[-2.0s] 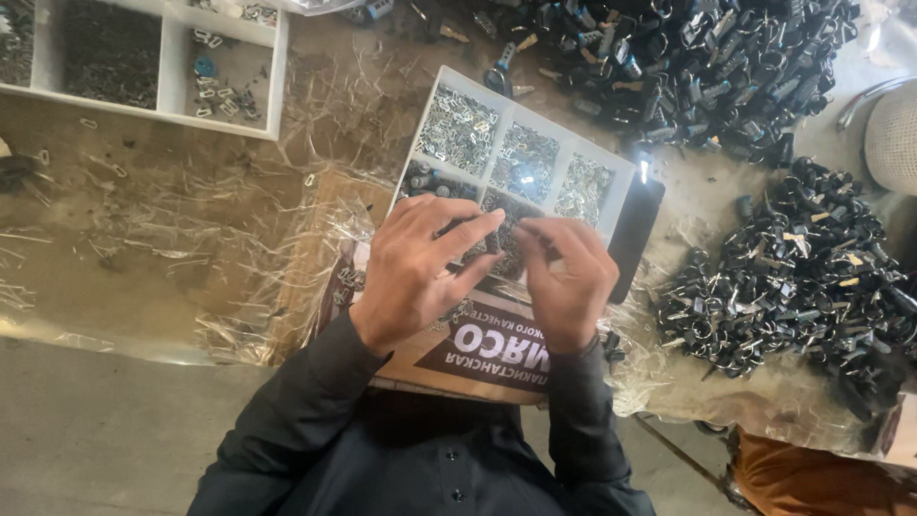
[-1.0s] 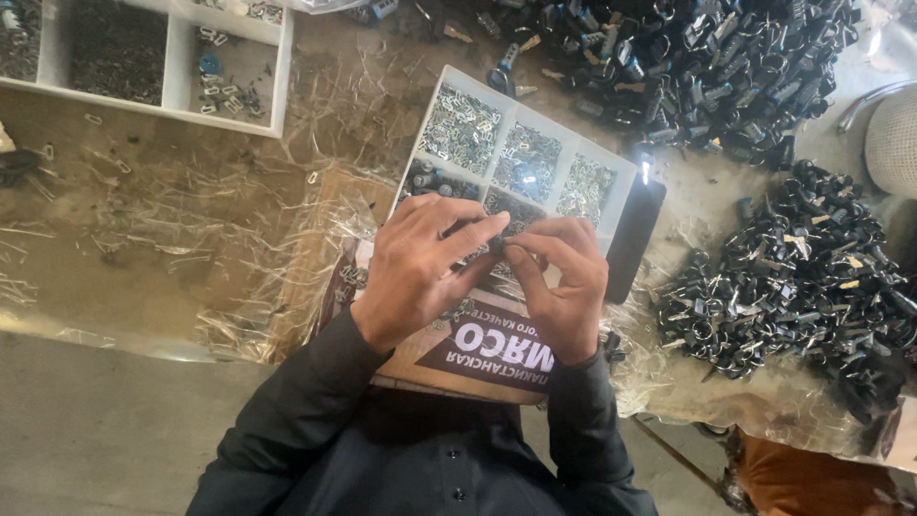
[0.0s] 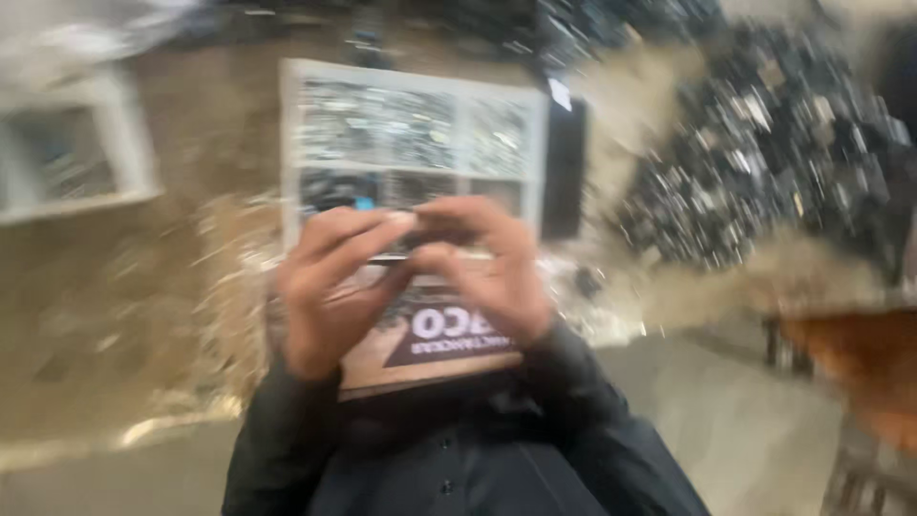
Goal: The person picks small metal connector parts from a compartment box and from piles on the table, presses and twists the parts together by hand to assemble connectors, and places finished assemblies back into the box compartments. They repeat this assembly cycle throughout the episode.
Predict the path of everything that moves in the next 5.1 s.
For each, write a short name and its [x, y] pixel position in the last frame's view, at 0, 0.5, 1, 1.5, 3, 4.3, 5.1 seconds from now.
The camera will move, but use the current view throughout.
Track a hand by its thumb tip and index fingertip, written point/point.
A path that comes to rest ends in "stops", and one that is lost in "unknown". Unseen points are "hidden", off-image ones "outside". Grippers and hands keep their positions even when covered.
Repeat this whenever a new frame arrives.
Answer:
lock cylinder with blue end: [405, 238] [385, 285] [295, 408] [443, 412] [465, 400] [301, 413] [419, 404]
left hand: [414, 259]/[398, 220] [410, 297]/[378, 252] [332, 419]/[275, 389] [445, 430]/[440, 386] [465, 415]/[460, 382] [326, 427]/[280, 401] [421, 417]/[407, 384]
right hand: [422, 249]/[424, 204] [458, 327]/[473, 292] [406, 372]/[421, 317] [460, 428]/[463, 425] [479, 384]/[482, 389] [313, 375]/[307, 303] [449, 392]/[459, 386]

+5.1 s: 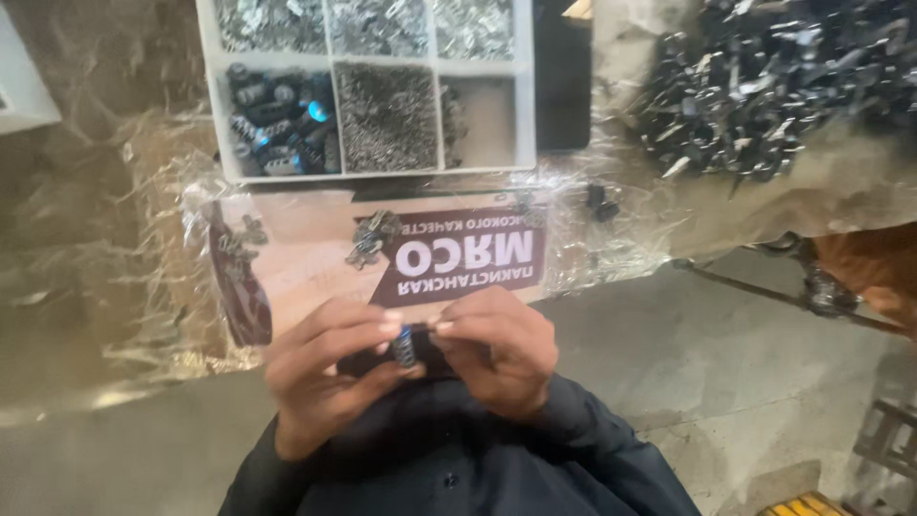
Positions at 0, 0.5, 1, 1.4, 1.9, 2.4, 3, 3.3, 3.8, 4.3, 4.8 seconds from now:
lock cylinder with blue end: [405, 345] [431, 341] [424, 333] [237, 365] [261, 357] [406, 347] [436, 335] [410, 342] [363, 336] [428, 344] [438, 346]
left hand: [410, 361]/[388, 323] [439, 360]/[417, 318] [438, 347]/[415, 317] [283, 378]/[209, 360] [296, 371]/[230, 350] [415, 364]/[388, 330] [440, 354]/[422, 320] [422, 361]/[396, 327] [380, 350]/[339, 319] [435, 359]/[413, 324] [445, 359]/[423, 323]
right hand: [439, 330]/[448, 320] [447, 329]/[458, 325] [452, 323]/[449, 303] [319, 307]/[304, 273] [361, 335]/[343, 307] [447, 325]/[451, 315] [449, 342]/[454, 325] [439, 317]/[438, 296] [406, 326]/[413, 281] [479, 323]/[471, 321] [463, 335]/[465, 333]

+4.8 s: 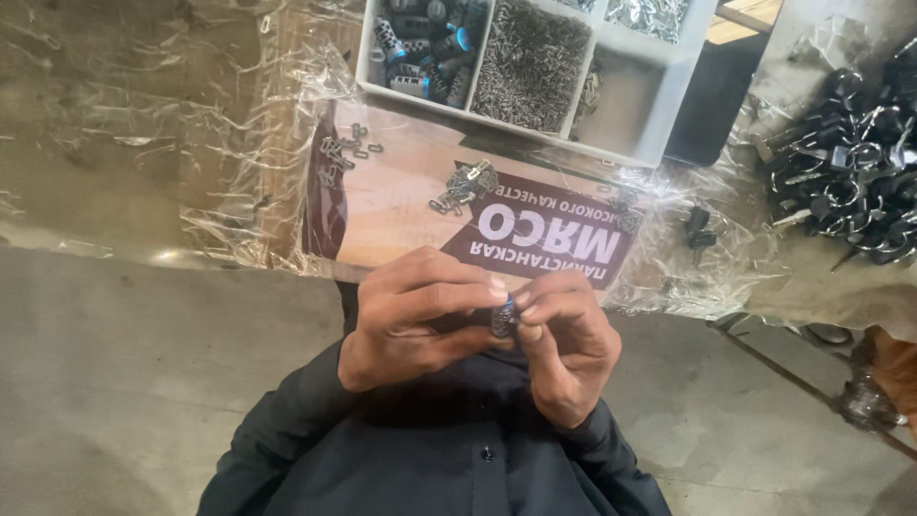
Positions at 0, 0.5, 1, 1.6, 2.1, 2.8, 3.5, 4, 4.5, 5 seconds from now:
lock cylinder with blue end: [503, 318] [445, 302] [339, 278] [482, 306] [489, 302] [502, 309] [512, 314] [513, 301] [530, 287] [554, 287]
left hand: [502, 334]/[500, 290] [449, 324]/[430, 279] [366, 302]/[316, 260] [482, 327]/[472, 280] [485, 319]/[484, 278] [504, 331]/[501, 285] [506, 334]/[509, 288] [506, 321]/[508, 281] [523, 298]/[541, 277] [546, 301]/[563, 273]
right hand: [524, 317]/[526, 316] [465, 300]/[467, 281] [388, 275]/[407, 209] [513, 310]/[533, 311] [503, 314]/[500, 312] [515, 274]/[595, 211] [527, 333]/[537, 326] [547, 317]/[585, 271] [698, 246]/[741, 230] [607, 313]/[624, 293]

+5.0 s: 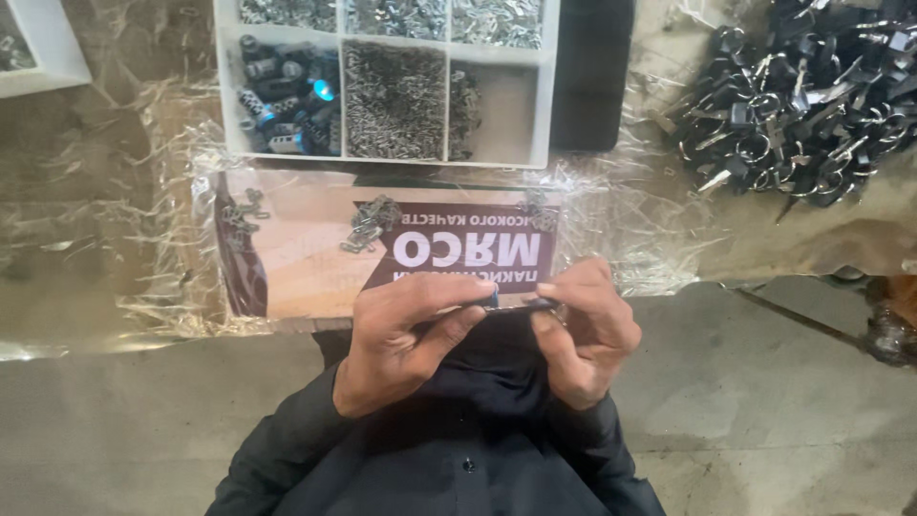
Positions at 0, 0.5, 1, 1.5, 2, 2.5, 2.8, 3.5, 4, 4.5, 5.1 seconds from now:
lock cylinder with blue end: [476, 301] [461, 311] [426, 312] [429, 307] hidden hidden hidden hidden hidden hidden hidden
black-headed keys on ring: [533, 304] [499, 317] [502, 302] [470, 296] hidden hidden hidden hidden hidden hidden hidden
lock cylinder with blue end: hidden hidden hidden hidden hidden [347, 165] [425, 190] [377, 93] [377, 97] stops
left hand: [474, 315]/[479, 286] [454, 324]/[456, 298] [431, 323]/[428, 297] [427, 327]/[412, 294] [274, 140]/[272, 104] [346, 186]/[330, 139] [425, 253]/[405, 189] [392, 118]/[361, 56] [389, 130]/[355, 63] [386, 129]/[364, 73] [390, 126]/[357, 70]
right hand: [541, 313]/[551, 291] [511, 323]/[512, 299] [495, 314]/[496, 288] [467, 310]/[463, 282] [604, 71]/outside [450, 209]/[477, 145] [449, 199]/[445, 174] [426, 84]/[427, 58] [414, 99]/[413, 97] [423, 101]/[420, 110] [422, 127]/[424, 117]

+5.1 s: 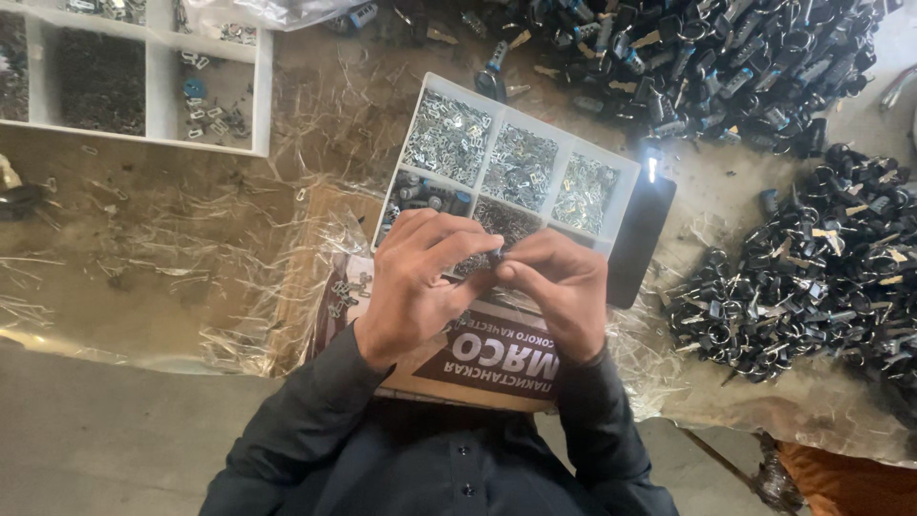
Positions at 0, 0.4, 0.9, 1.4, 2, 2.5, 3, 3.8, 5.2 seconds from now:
lock cylinder with blue end: [494, 258] [486, 241] [487, 243] [485, 247] [488, 250] [497, 257] [489, 249] [489, 250] [481, 235]
left hand: [494, 271]/[494, 238] [485, 264]/[489, 219] [482, 262]/[487, 220] [482, 263]/[487, 224] [479, 263]/[490, 231] [487, 264]/[497, 238] [486, 260]/[491, 234] [488, 268]/[486, 227] [485, 257]/[487, 210]
right hand: [505, 267]/[508, 260] [497, 237]/[505, 224] [497, 239]/[504, 228] [501, 256]/[504, 245] [496, 262]/[500, 251] [505, 257]/[503, 254] [493, 257]/[497, 246] [511, 252]/[505, 246] [516, 232]/[523, 222]

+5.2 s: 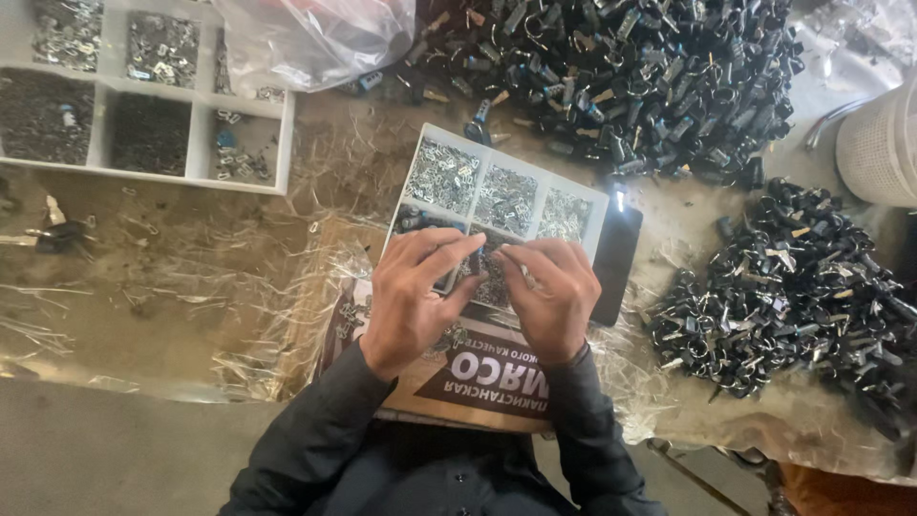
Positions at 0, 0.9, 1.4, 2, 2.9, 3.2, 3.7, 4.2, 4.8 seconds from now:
lock cylinder with blue end: [474, 259] [480, 277] [481, 278] [482, 288] [462, 318] [454, 319] [470, 298] [328, 374] [327, 413]
black-headed keys on ring: hidden hidden hidden hidden hidden [690, 360] [658, 366] [628, 372] [628, 372]
left hand: [478, 281]/[479, 236] [472, 284]/[484, 256] [476, 283]/[487, 257] [469, 292]/[487, 263] [470, 344]/[461, 295] [467, 341]/[453, 295] [478, 320]/[459, 281] [349, 384]/[307, 356] [357, 427]/[317, 394]
right hand: [505, 258]/[510, 249] [487, 281]/[491, 270] [488, 283]/[489, 279] [486, 289]/[499, 279] unknown

